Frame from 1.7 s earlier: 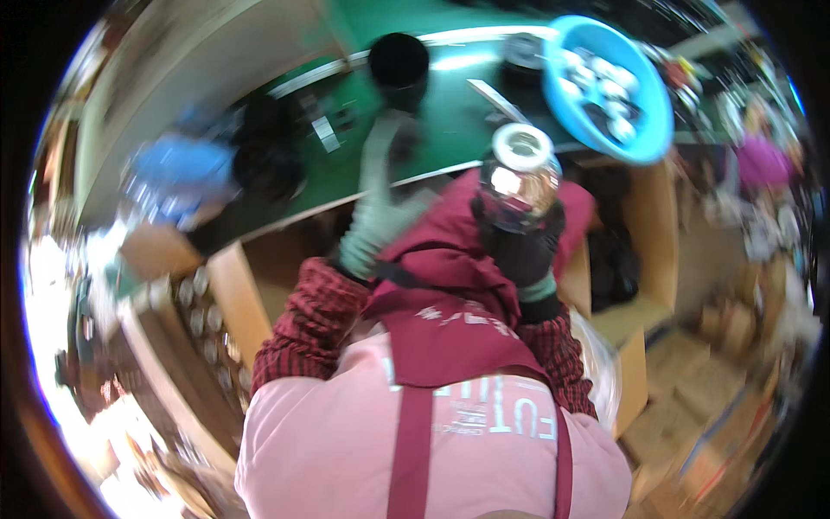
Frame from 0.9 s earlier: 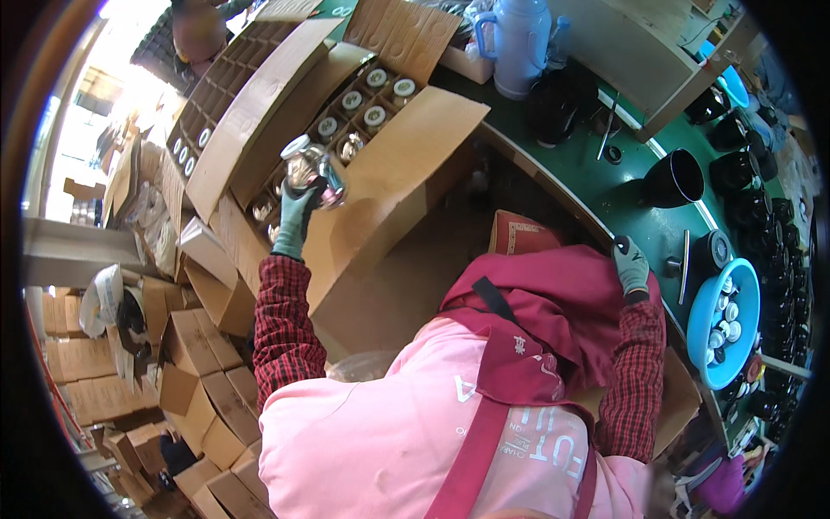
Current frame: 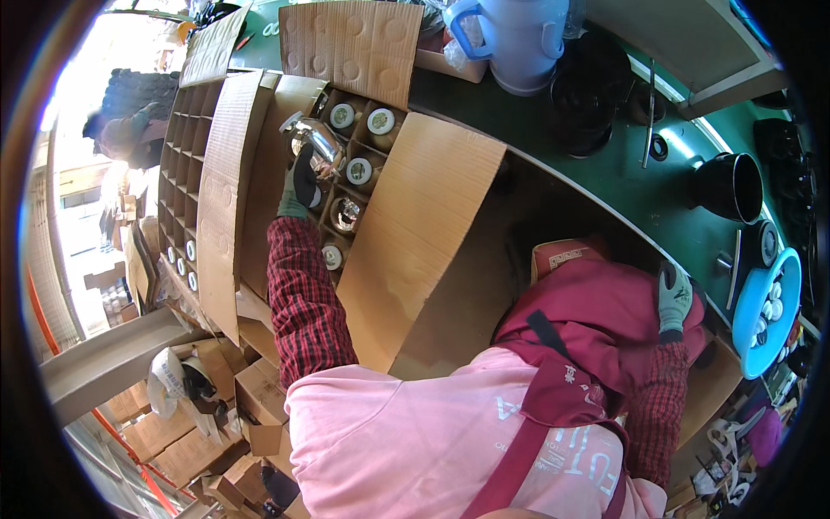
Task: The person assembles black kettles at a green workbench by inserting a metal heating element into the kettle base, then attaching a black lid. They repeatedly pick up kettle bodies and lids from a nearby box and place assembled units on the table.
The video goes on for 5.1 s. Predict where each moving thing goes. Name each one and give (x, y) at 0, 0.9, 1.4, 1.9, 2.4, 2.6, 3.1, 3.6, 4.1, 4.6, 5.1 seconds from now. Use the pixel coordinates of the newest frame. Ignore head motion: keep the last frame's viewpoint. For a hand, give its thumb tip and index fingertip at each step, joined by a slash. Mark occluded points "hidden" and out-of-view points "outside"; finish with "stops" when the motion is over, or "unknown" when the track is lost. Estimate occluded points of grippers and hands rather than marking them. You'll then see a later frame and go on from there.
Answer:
empty black kettle shell: (726, 186) (726, 186) (726, 186) (726, 186) (727, 181) (645, 150) (304, 37) (296, 65) stops
black kettle with silver liner: hidden hidden hidden hidden hidden hidden hidden outside outside outside (676, 23)
left hand: (307, 155)/(307, 142) (282, 162)/(284, 122) (318, 141)/(313, 131) (626, 325)/(652, 305) (706, 207)/(711, 201) (604, 214)/(611, 196) (283, 47)/(294, 30) (398, 112)/(390, 98) (640, 333)/(665, 315) (720, 198)/(735, 176) (684, 52)/(685, 34)
right hand: (662, 272)/(666, 262) (662, 273)/(668, 263) (655, 268)/(662, 261) (669, 325)/(684, 322) (680, 328)/(693, 325) (679, 332)/(692, 329) (676, 337)/(691, 333) (668, 331)/(683, 330) (679, 305)/(690, 301) (686, 278)/(703, 267) (642, 248)/(668, 229)

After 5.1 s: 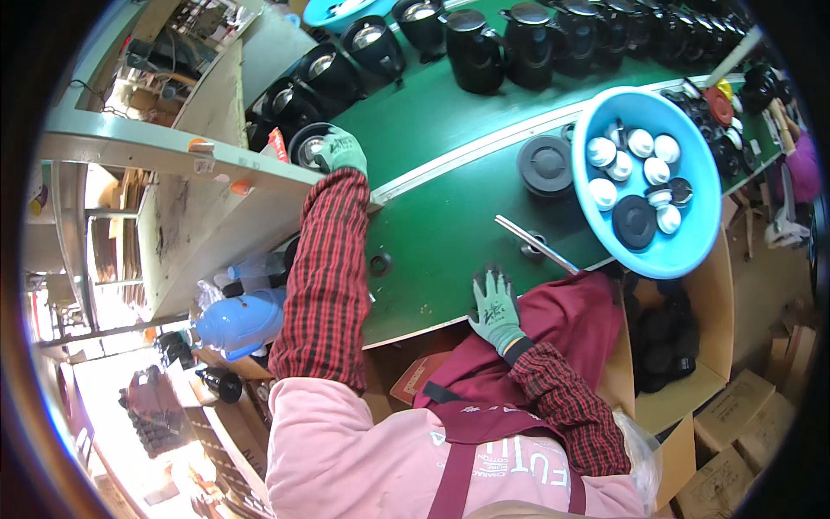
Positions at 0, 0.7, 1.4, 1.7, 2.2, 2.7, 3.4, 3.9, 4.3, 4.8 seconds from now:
black kettle with silver liner: (313, 147) (492, 379) (480, 397) (497, 450) hidden hidden (467, 434) (480, 413) (490, 416) (507, 421)
round black kettle base cap: (546, 163) (546, 163) (546, 163) (546, 163) (540, 153) (537, 199) (532, 410) (547, 413) (558, 422) (569, 420)
left hand: (346, 146)/(332, 133) (420, 352)/(433, 337) (424, 359)/(432, 331) unknown
right hand: (471, 311)/(478, 273) (489, 381)/(492, 361) (519, 439)/(541, 420) (510, 439)/(524, 417) (510, 178)/(517, 126) (508, 216)/(514, 172) (491, 423)/(517, 360) (553, 390)/(540, 355) (562, 396)/(539, 370) (582, 405)/(574, 367)

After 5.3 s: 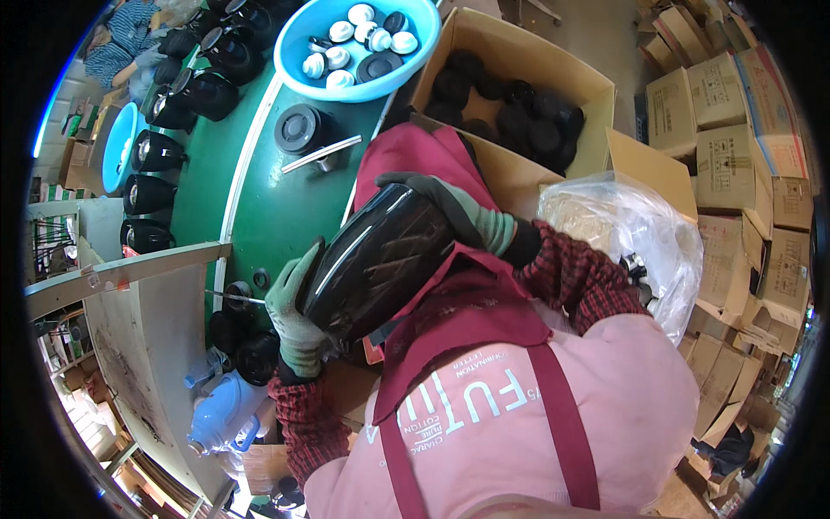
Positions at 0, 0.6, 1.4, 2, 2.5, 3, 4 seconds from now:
black kettle with silver liner: (377, 262) (376, 251) (417, 244) (434, 220) (429, 212) (416, 225) (416, 225)
round black kettle base cap: (425, 210) (429, 206) (424, 197) (421, 191) (419, 193) (412, 195) (408, 219)
metal T-handle wrench: (323, 154) (323, 154) (323, 154) (323, 154) (332, 162) (375, 152) (389, 201)
left hand: (344, 289)/(315, 252) (333, 273)/(323, 245) (448, 275)/(414, 246) (347, 219)/(331, 191) (326, 181)/(316, 158) (346, 186)/(344, 164) (384, 134)/(396, 137)
right hand: (412, 185)/(384, 177) (421, 186)/(392, 175) (455, 208)/(419, 192) (417, 205)/(406, 181) (401, 206)/(391, 187) (442, 125)/(413, 121) (390, 285)/(392, 277)

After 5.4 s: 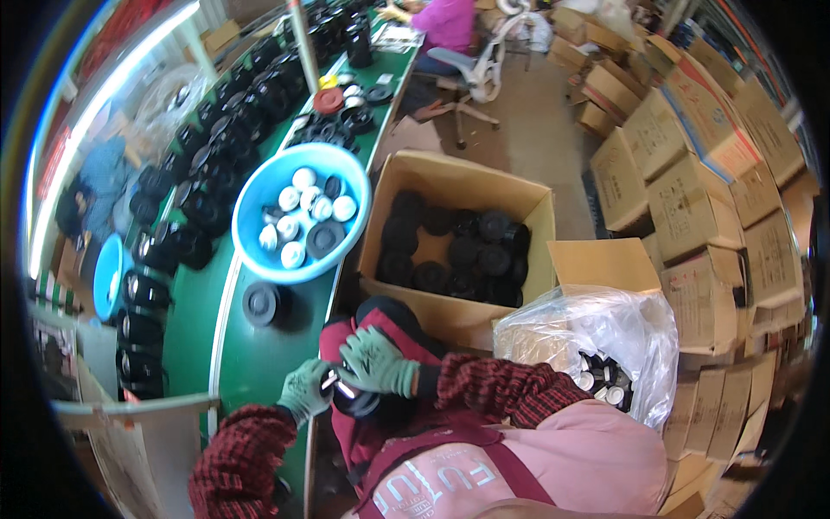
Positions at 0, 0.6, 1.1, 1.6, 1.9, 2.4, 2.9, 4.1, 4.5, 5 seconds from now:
black kettle with silver liner: (367, 400) (367, 400) (367, 400) (364, 385) (365, 396) (392, 382) (392, 384) (378, 389) (370, 390) (366, 392)
round black kettle base cap: (355, 392) (381, 389) (379, 395) (372, 375) (378, 383) (396, 364) (393, 369) (378, 373) (376, 375) (360, 376)
metal T-handle wrench: (340, 380) (358, 375) (351, 377) (328, 297) (300, 289) (294, 298) (294, 298) (294, 298) (301, 283) (339, 337)
left hand: (332, 384)/(334, 367) (351, 391)/(359, 365) (373, 364)/(387, 355) (369, 394)/(340, 346) (401, 421)/(340, 368) (414, 384)/(367, 362) (406, 381)/(369, 362) (399, 386)/(366, 368) (411, 399)/(371, 380) (337, 376)/(305, 349)
right hand: (337, 370)/(347, 353) (383, 388)/(390, 377) (364, 390)/(372, 411) (359, 322)/(376, 321) (315, 306)/(328, 296) (367, 353)/(355, 347) (356, 357)/(363, 350) (384, 351)/(376, 354) (328, 296)/(332, 273) (382, 328)/(370, 315)

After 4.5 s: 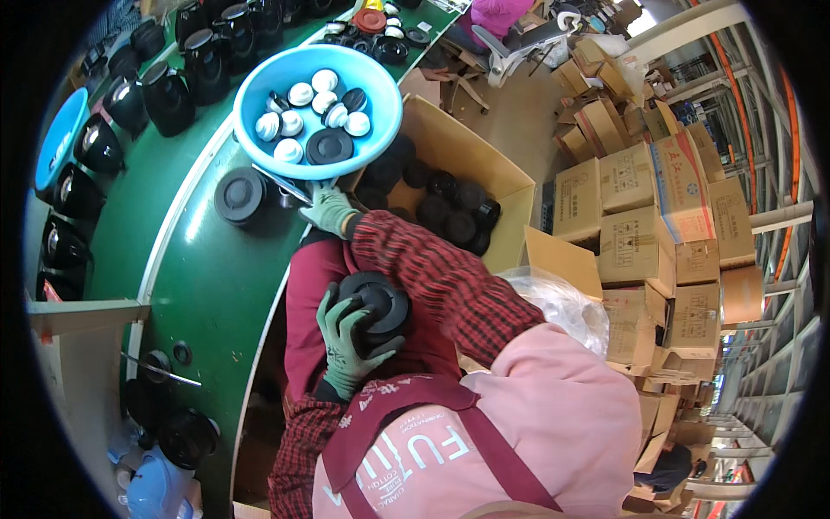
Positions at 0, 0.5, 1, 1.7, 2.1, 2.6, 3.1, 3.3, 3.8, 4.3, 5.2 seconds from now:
black kettle with silver liner: (370, 318) (362, 321) (362, 321) (362, 321) (362, 321) (362, 321) (362, 321) (362, 321) (381, 321) (247, 286) (227, 283)
round black kettle base cap: (371, 304) (363, 301) (356, 309) (355, 309) (362, 318) (358, 330) (361, 327) (359, 309) (381, 311) hidden hidden
metal T-handle wrench: (285, 187) (350, 250) (357, 291) (356, 289) (366, 293) (361, 309) (365, 305) (372, 279) (287, 194) stops
left hand: (397, 337)/(366, 308) (330, 296)/(307, 256) (346, 280)/(345, 262) (324, 291)/(354, 281) (350, 304)/(371, 298) (350, 311)/(368, 304) (368, 303)/(377, 298) (358, 276)/(375, 243) (387, 359)/(391, 318) (203, 289)/(230, 270) (209, 280)/(203, 274)
right hand: (305, 210)/(315, 187) (383, 254)/(367, 238) (379, 303)/(379, 274) (371, 320)/(380, 326) (362, 321)/(378, 335) (352, 341)/(353, 341) (353, 331)/(347, 332) (368, 307)/(376, 319) (282, 205)/(290, 214) (299, 259)/(285, 251) (311, 152)/(300, 135)

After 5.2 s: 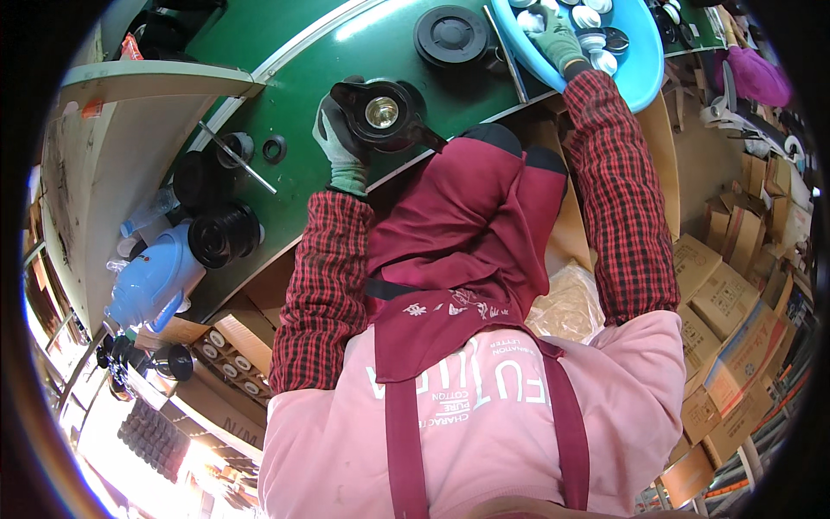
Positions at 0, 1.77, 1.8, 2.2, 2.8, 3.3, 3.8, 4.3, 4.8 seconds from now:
black kettle with silver liner: (383, 114) (374, 103) (375, 101) (381, 117) (379, 127) outside outside hidden hidden
black and white kettle lid: (532, 21) (364, 93) (364, 93) (355, 94) (369, 110) outside outside hidden hidden
stack of black base caps: hidden hidden hidden hidden hidden (578, 199) (578, 199) (552, 162) (576, 162)
left hand: (360, 97)/(355, 87) (395, 58)/(408, 7) (393, 22)/outside (334, 129)/(387, 74) (328, 138)/(381, 80) outside (457, 11)/outside (576, 210)/(582, 197) (561, 192)/(561, 179)
right hand: (538, 45)/(537, 23) (386, 122)/(401, 93) (386, 120)/(401, 92) (386, 115)/(394, 86) (390, 120)/(395, 79) (561, 235)/(567, 223) (563, 177)/(560, 182) (529, 157)/(543, 154) (551, 165)/(552, 165)

